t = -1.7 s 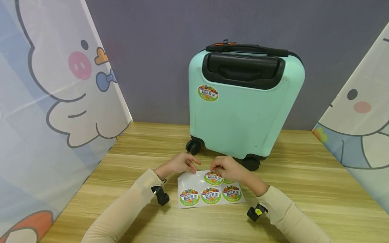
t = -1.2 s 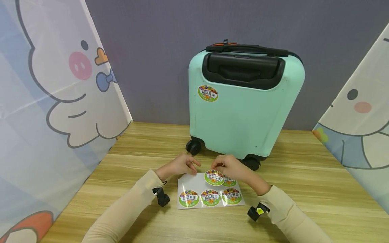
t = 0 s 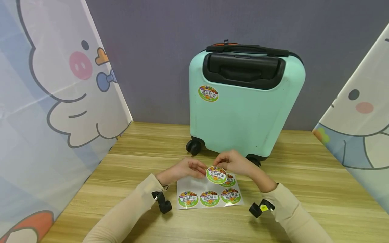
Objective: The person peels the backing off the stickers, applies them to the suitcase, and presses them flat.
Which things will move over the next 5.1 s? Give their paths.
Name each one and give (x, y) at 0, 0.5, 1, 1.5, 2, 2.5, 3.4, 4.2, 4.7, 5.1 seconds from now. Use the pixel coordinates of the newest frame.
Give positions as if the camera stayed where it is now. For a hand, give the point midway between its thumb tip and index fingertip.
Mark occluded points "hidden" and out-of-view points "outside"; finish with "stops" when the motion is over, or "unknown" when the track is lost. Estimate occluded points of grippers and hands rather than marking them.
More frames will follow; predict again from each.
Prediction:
oval fruit sticker: (216, 175) (218, 172) (218, 168) (218, 163) (220, 153) (221, 143) (226, 124) (228, 110) (231, 103) (232, 101)
left hand: (205, 176) (208, 173) (208, 171) (209, 166) (210, 155) (211, 147) (216, 129) (216, 116) (219, 111) (220, 108)
right hand: (216, 169) (218, 166) (218, 163) (218, 158) (223, 145) (227, 136) (234, 120) (238, 106) (240, 101) (240, 99)

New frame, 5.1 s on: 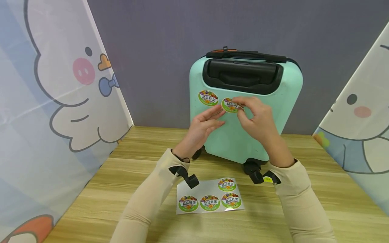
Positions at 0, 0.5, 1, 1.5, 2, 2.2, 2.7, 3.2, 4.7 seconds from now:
right hand: (239, 103) (237, 104) (236, 106) (239, 103) (246, 98) (246, 98) (240, 101) (236, 109) (240, 115)

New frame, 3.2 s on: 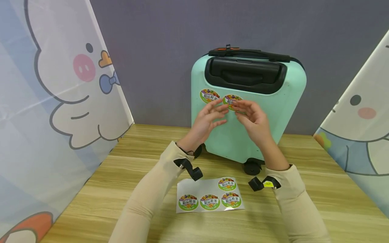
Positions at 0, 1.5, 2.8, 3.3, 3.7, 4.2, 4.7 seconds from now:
left hand: (224, 104) (226, 105) (220, 155) (220, 170) (220, 181) (222, 185) (222, 181)
right hand: (239, 108) (243, 114) (231, 163) (231, 172) (233, 178) (234, 182) (231, 183)

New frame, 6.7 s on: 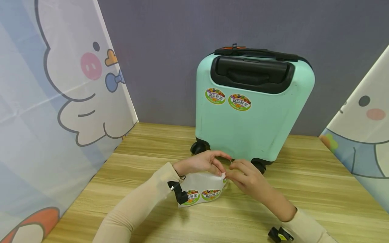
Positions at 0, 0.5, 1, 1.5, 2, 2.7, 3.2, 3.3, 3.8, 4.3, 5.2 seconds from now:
left hand: (228, 170) (226, 169) (223, 166) (221, 165) (221, 165) (221, 168) (218, 172) (217, 172) (214, 174) (219, 172) (223, 173)
right hand: (228, 180) (227, 181) (228, 181) (228, 180) (231, 181) (232, 179) (234, 178) (234, 178) (234, 175) (234, 173) (234, 170)

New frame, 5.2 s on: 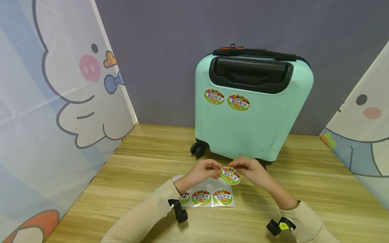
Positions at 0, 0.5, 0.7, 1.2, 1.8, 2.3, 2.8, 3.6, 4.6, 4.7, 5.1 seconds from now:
oval fruit sticker: (230, 175) (230, 175) (231, 174) (231, 169) (234, 161) (238, 157) (242, 151) (249, 141) (255, 129) (256, 128) (257, 124)
left hand: (223, 173) (222, 173) (222, 171) (223, 167) (226, 160) (229, 154) (233, 148) (240, 140) (246, 133) (247, 132) (247, 129)
right hand: (234, 170) (234, 170) (234, 169) (236, 164) (239, 156) (243, 150) (247, 143) (256, 133) (263, 122) (264, 121) (266, 119)

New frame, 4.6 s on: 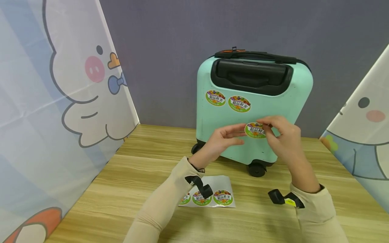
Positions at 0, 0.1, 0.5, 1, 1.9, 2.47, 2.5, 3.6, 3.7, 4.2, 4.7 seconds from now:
oval fruit sticker: (256, 130) (257, 129) (257, 125) (260, 120) (266, 114) (268, 113) stops
left hand: (247, 134) (247, 133) (248, 129) (249, 125) (254, 118) (255, 117) (255, 117) (255, 117) (255, 117) (254, 115) (260, 120)
right hand: (264, 123) (265, 122) (266, 120) (271, 116) (276, 112) (278, 112) (278, 112) (276, 112) (276, 112) (278, 111) (281, 111)

